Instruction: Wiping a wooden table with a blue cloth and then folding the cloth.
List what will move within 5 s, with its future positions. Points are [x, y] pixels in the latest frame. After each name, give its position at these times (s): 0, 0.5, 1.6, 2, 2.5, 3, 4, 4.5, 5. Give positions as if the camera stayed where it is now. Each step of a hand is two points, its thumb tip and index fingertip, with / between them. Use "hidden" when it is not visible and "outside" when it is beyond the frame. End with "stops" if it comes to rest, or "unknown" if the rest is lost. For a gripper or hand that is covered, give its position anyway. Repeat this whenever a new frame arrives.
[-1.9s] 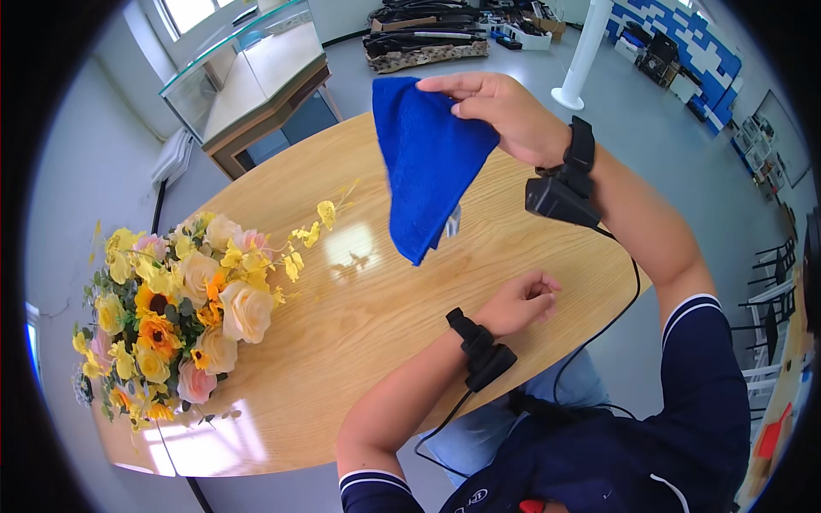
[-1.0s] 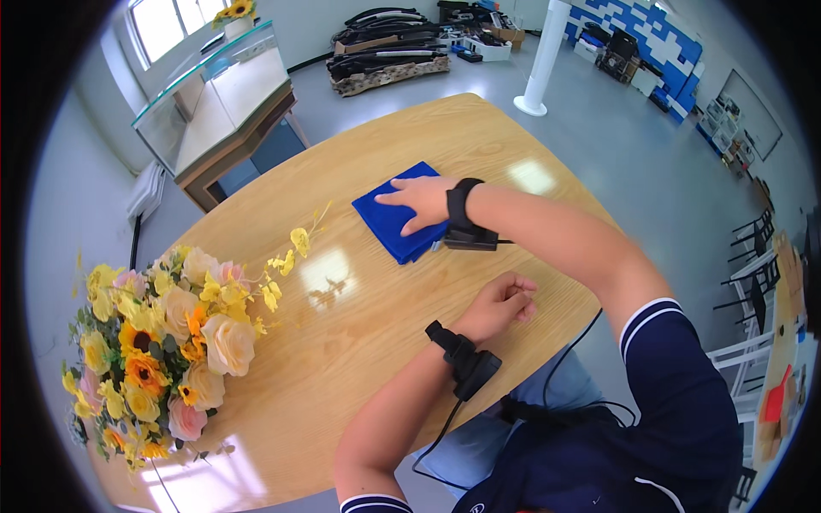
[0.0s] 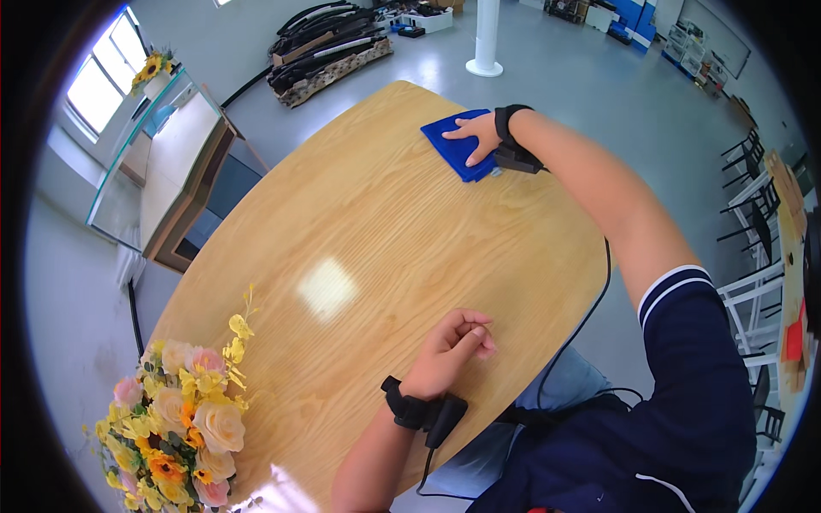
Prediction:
blue cloth: [467, 144] hidden [274, 342] [282, 321] [396, 174] [455, 142] [435, 158] [320, 270] [300, 314]
left hand: [481, 330]/[490, 321] [498, 320]/[506, 311] [546, 338]/[557, 313] [494, 393]/[502, 363] [507, 381]/[517, 360] [495, 372]/[508, 351] [517, 338]/[527, 322] [527, 368]/[538, 369] [538, 368]/[551, 338]

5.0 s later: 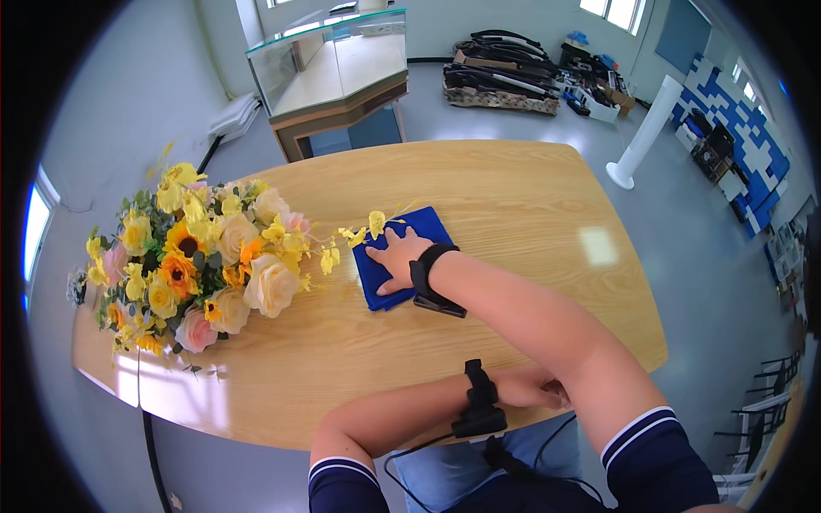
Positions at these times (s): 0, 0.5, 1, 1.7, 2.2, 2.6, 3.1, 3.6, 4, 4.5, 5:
blue cloth: [403, 256] [470, 219] [572, 209] [583, 203] [582, 204] [591, 218] [599, 228] [598, 228] [596, 231] [567, 233] [476, 236]
left hand: [565, 408]/[584, 393] [554, 402]/[568, 395] [550, 405]/[568, 395] [541, 414]/[562, 403] [539, 414]/[557, 404] [542, 410]/[559, 400] [552, 407]/[568, 399] [559, 403]/[570, 399] [558, 405]/[571, 398] [561, 404]/[572, 396] [564, 403]/[573, 404]
right hand: [380, 296]/[369, 249] [457, 249]/[443, 208] [562, 228]/[555, 192] [581, 222]/[569, 189] [579, 221]/[568, 190] [587, 238]/[575, 204] [599, 250]/[581, 213] [599, 250]/[582, 213] [591, 253]/[578, 217] [557, 256]/[545, 218] [454, 265]/[447, 222]

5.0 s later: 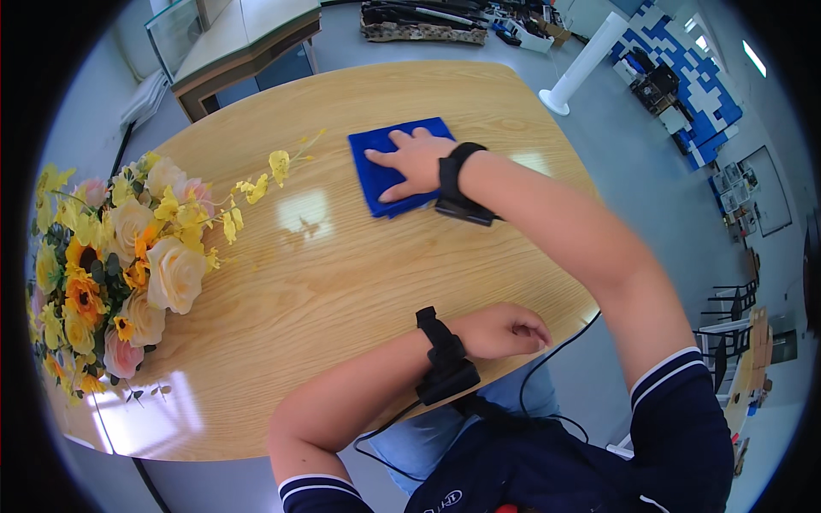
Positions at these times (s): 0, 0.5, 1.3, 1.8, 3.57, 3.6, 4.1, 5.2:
blue cloth: [405, 165] [308, 212] [462, 153] [538, 146] [277, 227] [278, 227] [295, 213] [538, 141]
left hand: [537, 347]/[545, 346] [535, 355]/[543, 348] [525, 352]/[539, 351] [526, 354]/[539, 352] [541, 352]/[551, 343] [541, 353]/[550, 344] [539, 359]/[549, 352] [520, 364]/[537, 356]
right hand: [384, 203]/[370, 154] [291, 267]/[273, 211] [454, 189]/[430, 144] [537, 169]/[519, 131] [265, 279]/[264, 230] [265, 280]/[263, 232] [286, 264]/[262, 214] [537, 169]/[514, 130]

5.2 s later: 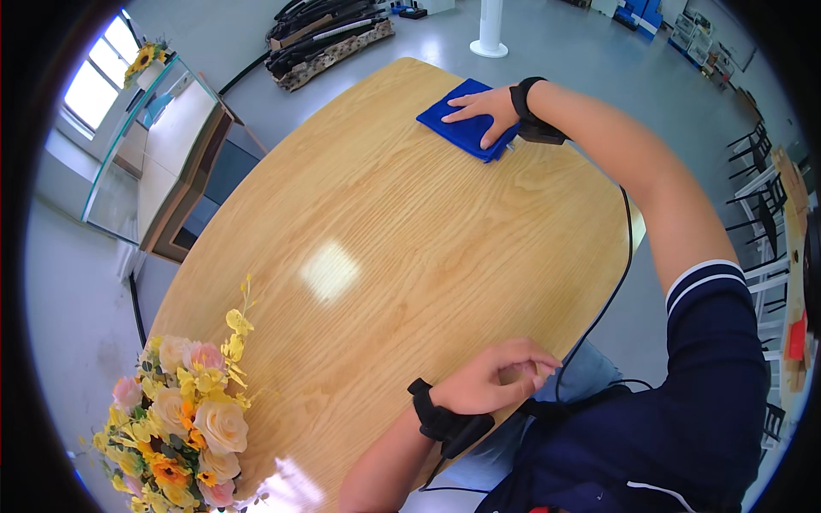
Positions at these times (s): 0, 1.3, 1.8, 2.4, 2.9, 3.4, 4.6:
blue cloth: [472, 119] [526, 170] [525, 178] [323, 383] [398, 283] hidden [336, 374]
left hand: [536, 385]/[554, 367] outside outside outside outside outside outside
right hand: [487, 149]/[443, 121] [536, 213]/[491, 174] [534, 221]/[489, 179] [338, 443]/[290, 398] [399, 341]/[361, 286] unknown

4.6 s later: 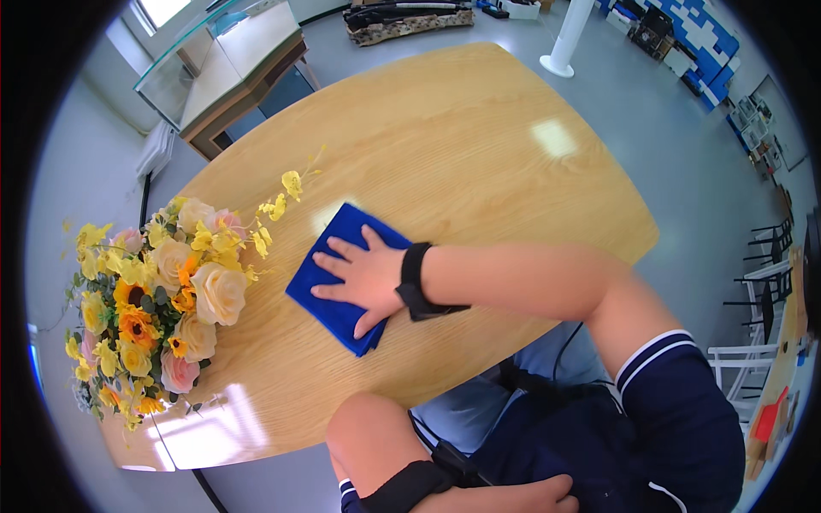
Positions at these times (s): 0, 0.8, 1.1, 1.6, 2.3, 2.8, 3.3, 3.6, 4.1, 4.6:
blue cloth: [354, 277] [610, 191] [615, 209] [557, 239] [388, 325] [509, 202] [587, 169] [582, 166] [464, 186] [361, 295]
left hand: outside outside outside outside [551, 511]/outside [557, 507]/outside [565, 494]/outside [564, 489]/outside [572, 484]/outside outside
right hand: [362, 335]/[318, 289] [607, 217]/[596, 170] [615, 240]/[603, 191] [562, 288]/[530, 237] [405, 381]/[346, 348] [506, 241]/[484, 185] [572, 192]/[570, 147] [562, 187]/[563, 143] [447, 231]/[428, 173] [378, 357]/[321, 312]

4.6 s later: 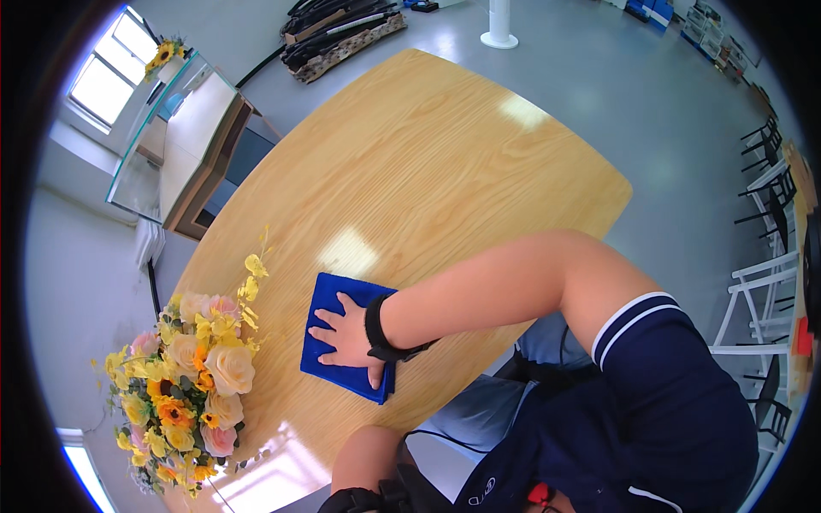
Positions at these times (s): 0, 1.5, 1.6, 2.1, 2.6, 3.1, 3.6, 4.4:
blue cloth: [351, 336] [532, 154] [541, 165] [496, 200] [345, 293] [334, 205] [471, 101] [574, 196]
right hand: [380, 387]/[323, 360] [535, 187]/[508, 139] [548, 201]/[515, 153] [512, 244]/[462, 203] [374, 343]/[320, 318] [335, 250]/[308, 212] [453, 123]/[454, 87] [588, 240]/[550, 191]

